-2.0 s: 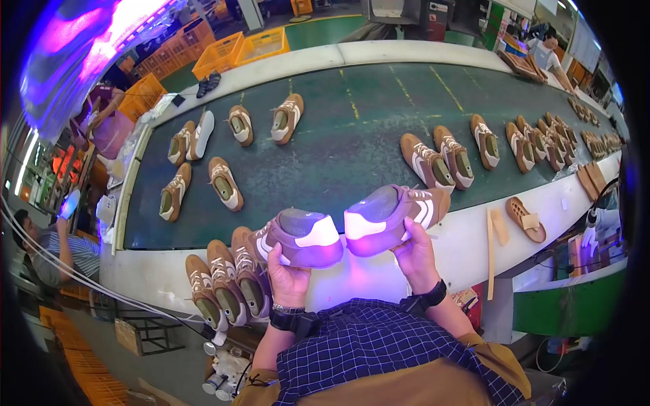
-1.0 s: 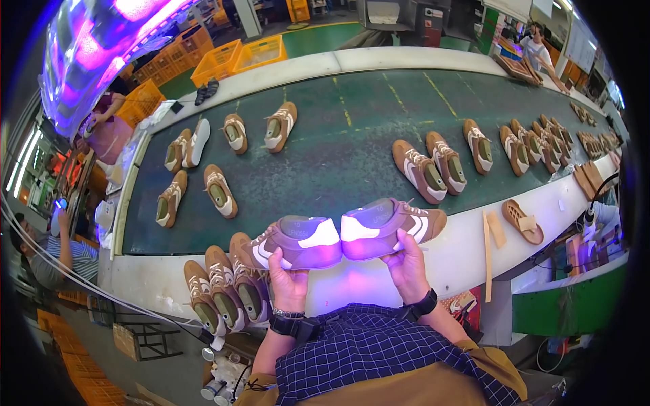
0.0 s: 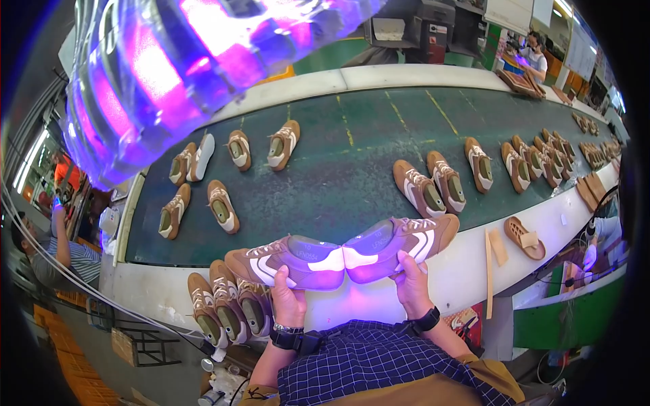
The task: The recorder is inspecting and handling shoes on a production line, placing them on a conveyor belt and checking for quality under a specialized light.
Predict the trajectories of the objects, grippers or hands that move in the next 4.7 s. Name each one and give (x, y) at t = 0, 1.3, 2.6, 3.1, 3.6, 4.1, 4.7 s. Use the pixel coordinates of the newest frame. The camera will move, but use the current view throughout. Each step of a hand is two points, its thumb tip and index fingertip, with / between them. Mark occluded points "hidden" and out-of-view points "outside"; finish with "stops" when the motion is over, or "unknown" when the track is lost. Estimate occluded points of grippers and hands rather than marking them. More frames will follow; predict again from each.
brown sneaker with white stripes: (289, 263) (259, 199) stops
brown sneaker with white stripes: (398, 247) (403, 275) (323, 130) stops
brown sneaker with white stripes: (418, 189) (418, 189) (397, 212) (314, 266) (334, 258) (340, 273) (343, 255)
brown sneaker with white stripes: (445, 181) (445, 181) (445, 181) (440, 181) (421, 216) (400, 229) (417, 236)
left hand: (283, 267)/(285, 257) (260, 233)/(276, 235) (333, 263)/(337, 260) (297, 268)/(312, 261) (318, 268)/(336, 265) (316, 258)/(334, 247) (323, 265)/(342, 248)
right hand: (403, 253)/(399, 247) (423, 270)/(406, 268) (397, 223)/(396, 221) (437, 194)/(449, 186) (430, 235)/(423, 230) (435, 249)/(411, 222) (432, 244)/(405, 231)

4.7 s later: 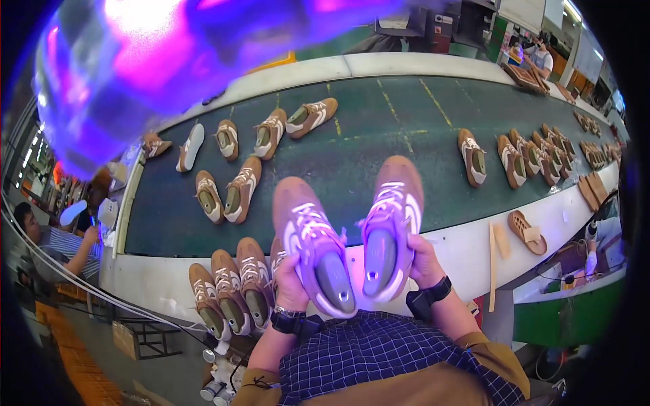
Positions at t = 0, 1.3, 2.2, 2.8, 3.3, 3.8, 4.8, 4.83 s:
brown sneaker with white stripes: (313, 246) (311, 245) (321, 254) (329, 254) (331, 262) (336, 259) hidden hidden
brown sneaker with white stripes: (392, 228) (405, 234) (408, 242) (434, 263) (397, 258) (456, 267) (476, 256) (476, 256)
left hand: (296, 254)/(318, 238) (289, 250)/(295, 239) (299, 255)/(307, 242) (314, 266)/(331, 250) (313, 287)/(338, 258) (319, 263)/(331, 256) unknown
right hand: (409, 238)/(383, 222) (412, 236)/(399, 228) (422, 241)/(408, 233) (450, 277)/(433, 260) (427, 279)/(399, 265) (460, 274)/(460, 269) (300, 132)/(325, 135) (297, 129)/(322, 133)

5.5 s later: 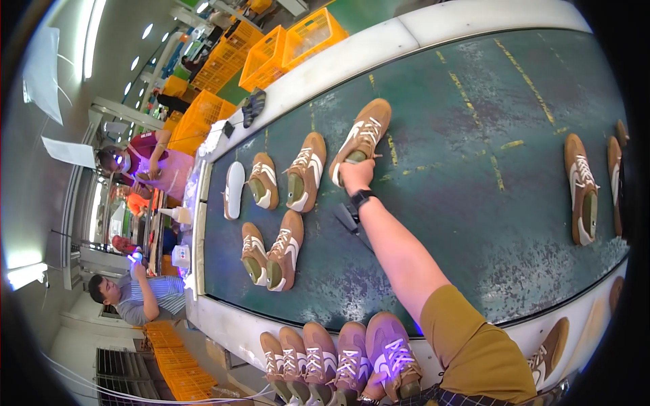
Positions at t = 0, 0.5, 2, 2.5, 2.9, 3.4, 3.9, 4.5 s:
brown sneaker with white stripes: (362, 140) (406, 182) (454, 383) (495, 360) (505, 349) (508, 342) (508, 340) (513, 338)
brown sneaker with white stripes: hidden hidden (385, 397) (378, 398) (381, 384) (386, 377) (388, 378) (379, 381)
right hand: (343, 165)/(365, 160) (426, 227)/(416, 204) outside/(445, 403) outside/(491, 376) (495, 397)/(493, 375) (495, 391)/(496, 371) (495, 388)/(496, 371) (496, 396)/(500, 376)

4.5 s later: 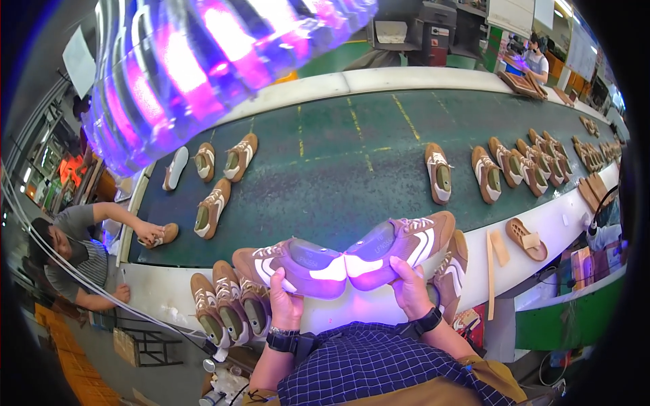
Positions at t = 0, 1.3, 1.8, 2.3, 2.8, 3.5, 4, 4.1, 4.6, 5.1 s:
brown sneaker with white stripes: (398, 250) (337, 218) (354, 256) (280, 140) (288, 143) stops
brown sneaker with white stripes: (292, 268) (311, 282) (315, 283) (312, 283) (301, 283) (313, 284) (312, 284) (312, 284) (314, 285) (259, 246)
left hand: (280, 269)/(287, 258) (293, 282)/(309, 277) (296, 283)/(312, 279) (296, 284)/(308, 280) (284, 280)/(310, 274) (294, 282)/(308, 277) (296, 281)/(309, 277) (297, 281)/(310, 277) (298, 282)/(310, 277) (241, 238)/(261, 226)
right hand: (396, 260)/(392, 250) (339, 215)/(324, 218) (358, 248)/(340, 253) (303, 145)/(302, 154) (440, 278)/(463, 262) (456, 278)/(456, 271) stops

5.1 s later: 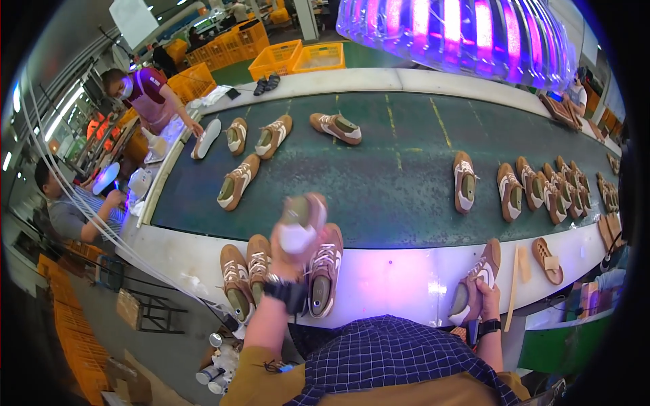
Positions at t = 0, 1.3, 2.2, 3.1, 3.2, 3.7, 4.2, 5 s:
brown sneaker with white stripes: (303, 223) (252, 196) stops
brown sneaker with white stripes: (476, 281) (478, 281) (478, 280) (467, 297) (467, 297) (478, 280) (478, 282) (484, 286)
brown sneaker with white stripes: (464, 182) (464, 182) (464, 182) (456, 177) (457, 183) (450, 182) stops
brown sneaker with white stripes: (325, 270) (332, 263) (336, 264) (337, 262) (339, 264) (345, 271) stops
left hand: (287, 212)/(308, 204) (332, 294)/(307, 274) (326, 294)/(304, 275) (335, 296)/(313, 278) (339, 297)/(316, 278) (346, 290)/(320, 280) (351, 289)/(324, 276) (357, 287)/(329, 275)
right hand: (480, 282)/(481, 275) (479, 282)/(481, 278) (477, 280)/(487, 279) (448, 198)/(462, 188) (460, 210)/(471, 197) (479, 271)/(501, 256) (480, 276)/(496, 267) unknown

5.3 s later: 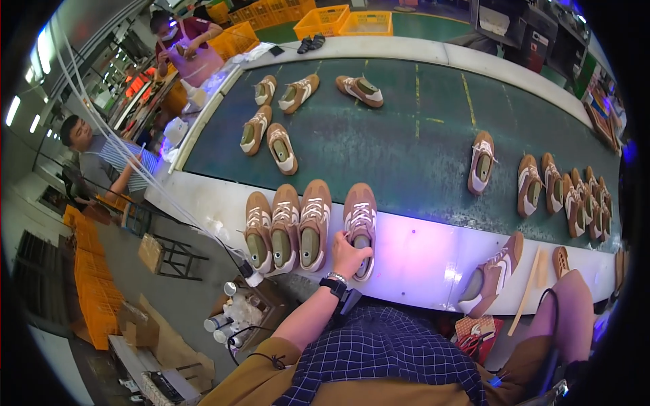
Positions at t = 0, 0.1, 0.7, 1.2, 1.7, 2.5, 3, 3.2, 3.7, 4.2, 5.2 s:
brown sneaker with white stripes: (492, 275) (492, 275) (492, 275) (492, 275) (492, 275) (490, 274) (423, 127) (415, 116) (395, 92) stops
brown sneaker with white stripes: (480, 162) (480, 162) (480, 162) (480, 162) (480, 162) (480, 162) (480, 162) (477, 162) (466, 160) (458, 172) (425, 238)
brown sneaker with white stripes: (359, 229) (360, 230) (360, 231) (361, 229) (355, 231) (360, 232) (360, 233) (358, 233) (354, 232) (354, 232) (391, 230)
left hand: (369, 249)/(346, 233) (370, 250)/(346, 234) (370, 250)/(346, 232) (370, 251)/(345, 234) (359, 253)/(343, 233) (363, 257)/(347, 232) (363, 258)/(347, 232) (360, 259)/(348, 237) (353, 257)/(338, 232) (355, 255)/(339, 236) (380, 252)/(378, 222)
right hand: outside outside (512, 398)/(515, 402) unknown

